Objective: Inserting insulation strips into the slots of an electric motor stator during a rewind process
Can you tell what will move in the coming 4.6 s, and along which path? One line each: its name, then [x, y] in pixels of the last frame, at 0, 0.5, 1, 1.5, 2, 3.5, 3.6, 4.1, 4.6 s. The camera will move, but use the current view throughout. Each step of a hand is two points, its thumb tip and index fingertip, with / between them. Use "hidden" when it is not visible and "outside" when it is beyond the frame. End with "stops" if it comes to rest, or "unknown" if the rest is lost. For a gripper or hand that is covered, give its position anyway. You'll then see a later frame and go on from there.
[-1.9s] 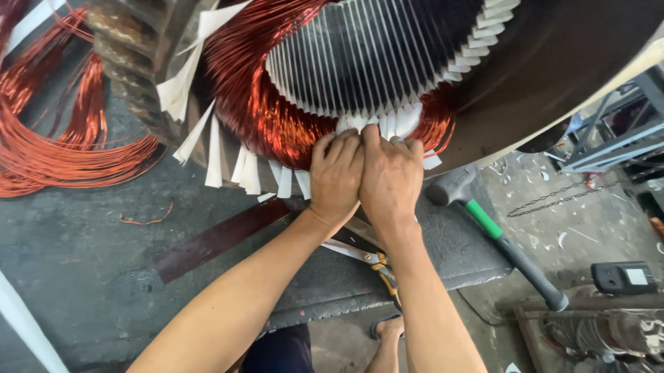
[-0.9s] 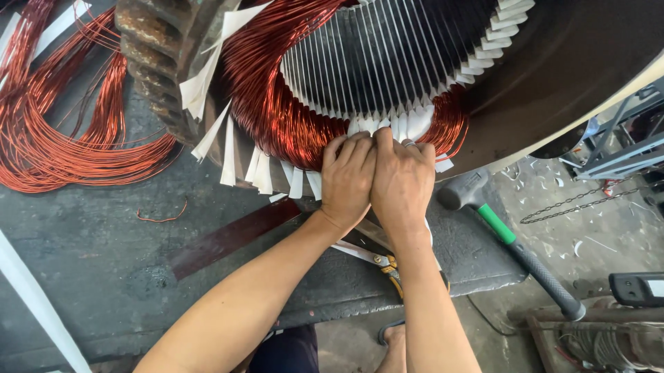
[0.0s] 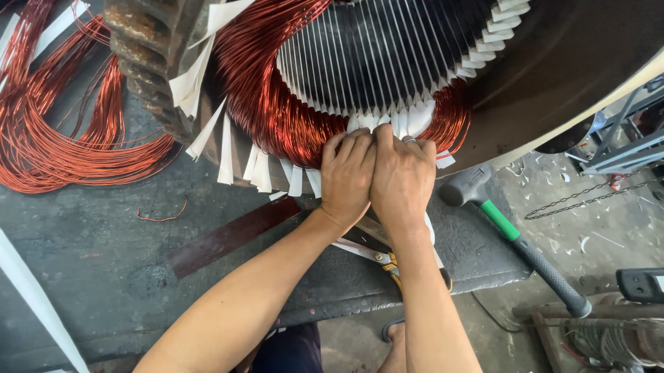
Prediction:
left hand: [379, 151]/[380, 148] [377, 148]/[378, 144] [377, 146]/[379, 140] [378, 147]/[379, 141] [378, 146]/[379, 142] [378, 152]/[378, 145] [379, 154]/[379, 148] [380, 152]/[379, 149] [359, 173]/[374, 150]

